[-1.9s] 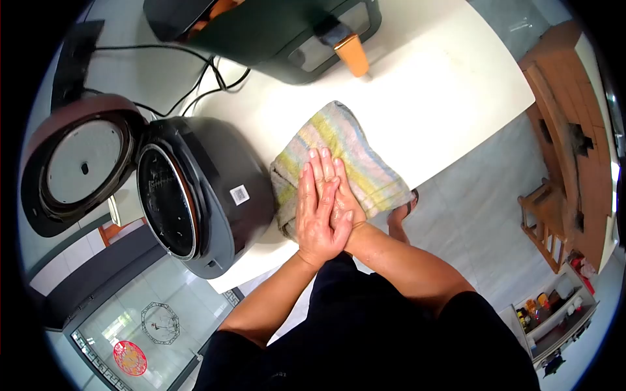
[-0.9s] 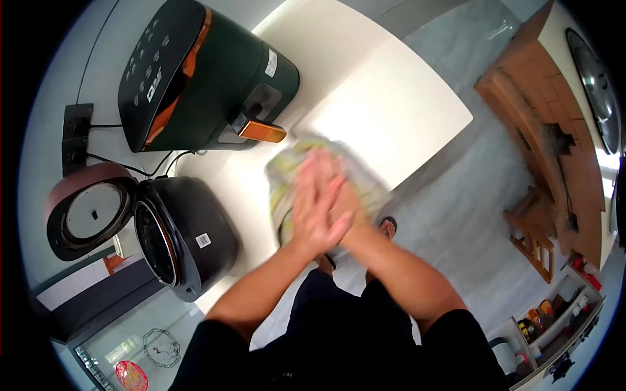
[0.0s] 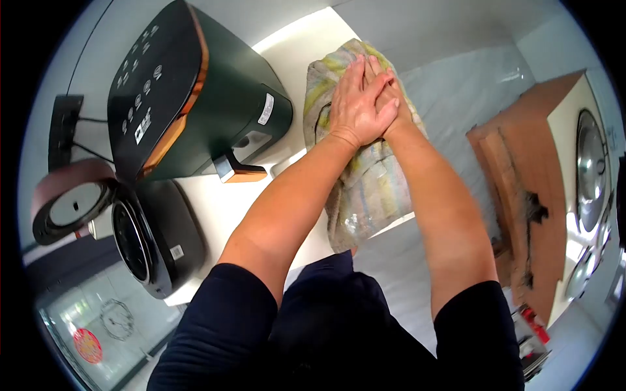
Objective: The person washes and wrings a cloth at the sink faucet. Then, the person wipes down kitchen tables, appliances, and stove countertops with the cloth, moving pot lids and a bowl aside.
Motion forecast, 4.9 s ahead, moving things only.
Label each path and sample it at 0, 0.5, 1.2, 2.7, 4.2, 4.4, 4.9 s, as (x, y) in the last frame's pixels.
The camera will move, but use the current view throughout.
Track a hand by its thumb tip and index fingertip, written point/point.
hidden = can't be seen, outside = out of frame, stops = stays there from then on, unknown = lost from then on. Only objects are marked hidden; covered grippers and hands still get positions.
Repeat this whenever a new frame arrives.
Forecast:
striped grey and yellow cloth: (362, 142) (393, 180) (377, 144) (390, 152) (510, 208) (497, 216) (558, 197)
left hand: (394, 100)/(389, 72) (381, 169)/(369, 143) (371, 124)/(359, 99) (391, 153)/(371, 128) (382, 154)/(372, 127) (378, 153)/(369, 126) (373, 154)/(356, 135)

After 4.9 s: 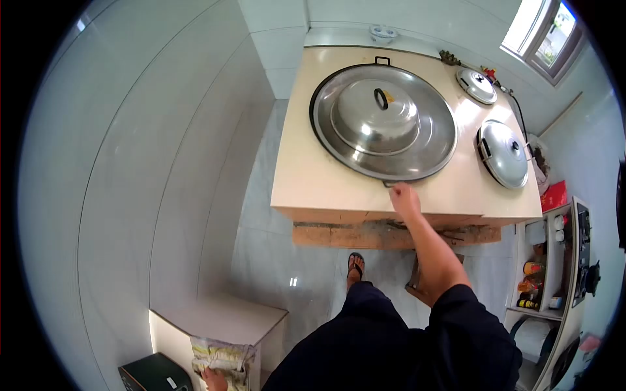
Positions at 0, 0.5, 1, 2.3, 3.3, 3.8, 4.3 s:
striped grey and yellow cloth: (223, 364) (214, 307) (214, 307) hidden hidden hidden hidden
small domed steel lid with loop handle: (376, 115) (374, 114) (394, 121) (500, 283) (498, 277) (496, 280) (501, 276)
large steel wok lid: (383, 124) (383, 124) (383, 124) (389, 125) (410, 104) (352, 60) (375, 116)
left hand: (215, 371)/(206, 367) (234, 360)/(226, 357) (228, 289)/(223, 283) (423, 182)/(422, 168) (444, 121)/(446, 118) (360, 3)/(355, 7) (314, 100)/(319, 103)
right hand: (390, 191)/(392, 191) (376, 98)/(379, 98) (407, 97)/(410, 102) (526, 279)/(524, 283) (525, 275)/(523, 279) (521, 279)/(519, 282) (528, 271)/(526, 275)

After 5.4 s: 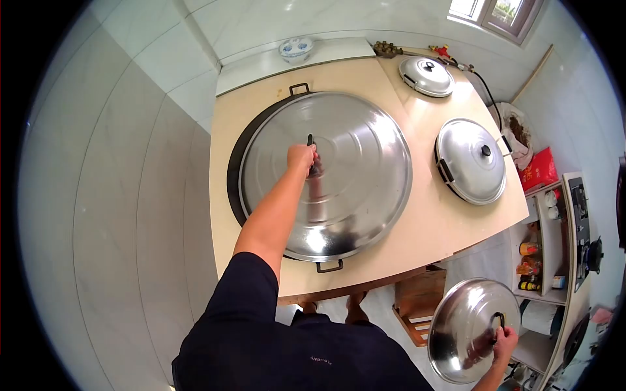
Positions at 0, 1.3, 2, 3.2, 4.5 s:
small domed steel lid with loop handle: (474, 330) (471, 322) (482, 294) (471, 155) (471, 155)
large steel wok lid: (325, 176) (313, 179) (317, 178) (300, 173) (300, 173)
left hand: (314, 146)/(315, 152) (303, 146)/(304, 152) (295, 145)/(294, 144) unknown
right hand: (500, 329)/(498, 332) (493, 321)/(492, 323) (504, 287)/(505, 290) unknown

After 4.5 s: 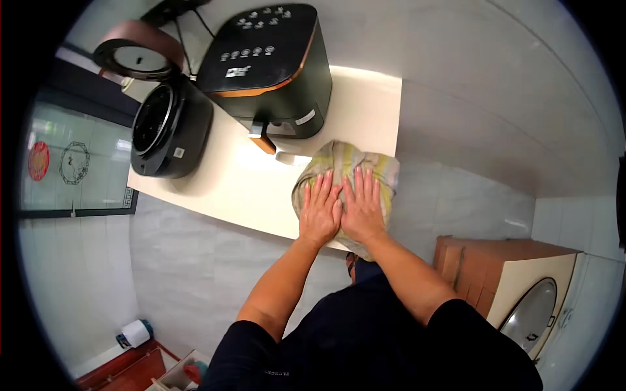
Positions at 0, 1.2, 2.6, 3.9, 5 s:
striped grey and yellow cloth: (346, 191) (348, 198) (279, 205) (237, 106) (321, 193)
left hand: (340, 201)/(340, 183) (345, 204)/(348, 181) (273, 234)/(267, 201) (193, 221)/(193, 213) (252, 145)/(253, 149)
right hand: (341, 202)/(349, 176) (347, 202)/(367, 182) (268, 225)/(273, 194) (223, 87)/(236, 70) (326, 203)/(340, 176)

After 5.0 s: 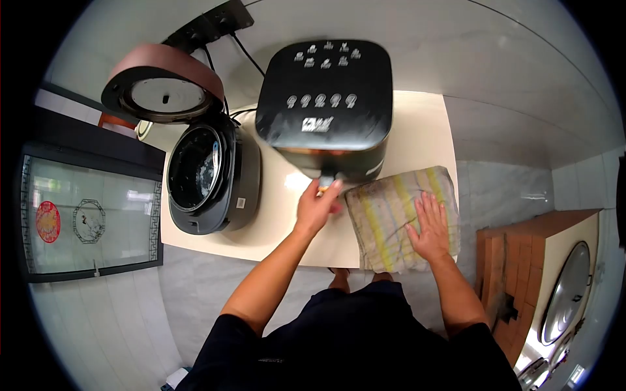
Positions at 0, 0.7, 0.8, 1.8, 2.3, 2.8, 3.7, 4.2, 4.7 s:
striped grey and yellow cloth: (403, 218) (407, 196) (398, 191) (373, 131) (430, 166) (429, 193) (404, 36) outside (376, 82)
dark green air fryer: (326, 109) (272, 248) (271, 252) (286, 251) (330, 160) (321, 149) (291, 211) (290, 209) (292, 206)
left hand: (338, 184)/(332, 187) (282, 295)/(274, 284) (279, 294)/(272, 284) (285, 292)/(277, 285) (351, 239)/(343, 234) (320, 222)/(313, 221) (300, 260)/(286, 248) (300, 259)/(285, 245) (300, 257)/(286, 242)
right hand: (409, 227)/(419, 199) (390, 182)/(388, 154) (368, 183)/(356, 159) (372, 118)/(362, 99) (444, 176)/(457, 158) (453, 175)/(456, 171) (416, 44)/(404, 32) unknown

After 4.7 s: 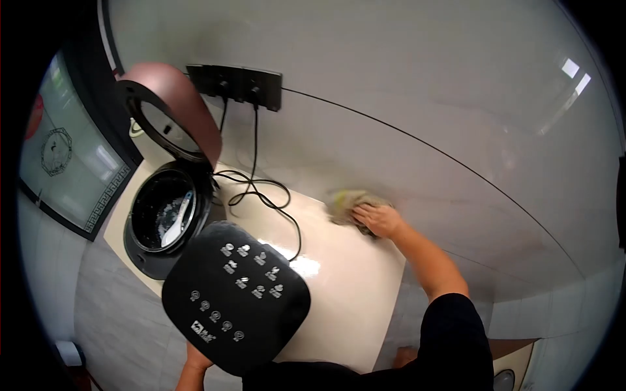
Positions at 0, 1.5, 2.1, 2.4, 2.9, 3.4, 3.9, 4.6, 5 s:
striped grey and yellow cloth: (357, 210) (406, 251) (361, 347) (329, 352) (247, 250) (253, 238) (193, 307) (146, 206) (125, 228)
dark green air fryer: (236, 297) (238, 295) (361, 240) (358, 247) stops
left hand: (227, 338)/(218, 320) (231, 344)/(228, 324) (346, 317)/(316, 301) (308, 331)/(300, 306) (167, 316)/(166, 310) (119, 225)/(133, 224) (123, 228)/(139, 236) (99, 226)/(102, 225) (105, 213)/(108, 212)
right hand: (365, 215)/(352, 207) (409, 262)/(401, 250) (343, 371)/(344, 353) (315, 373)/(307, 356) (229, 251)/(228, 233) (221, 218)/(228, 207) (181, 311)/(175, 294) (137, 196)/(145, 184) (112, 237)/(114, 232)

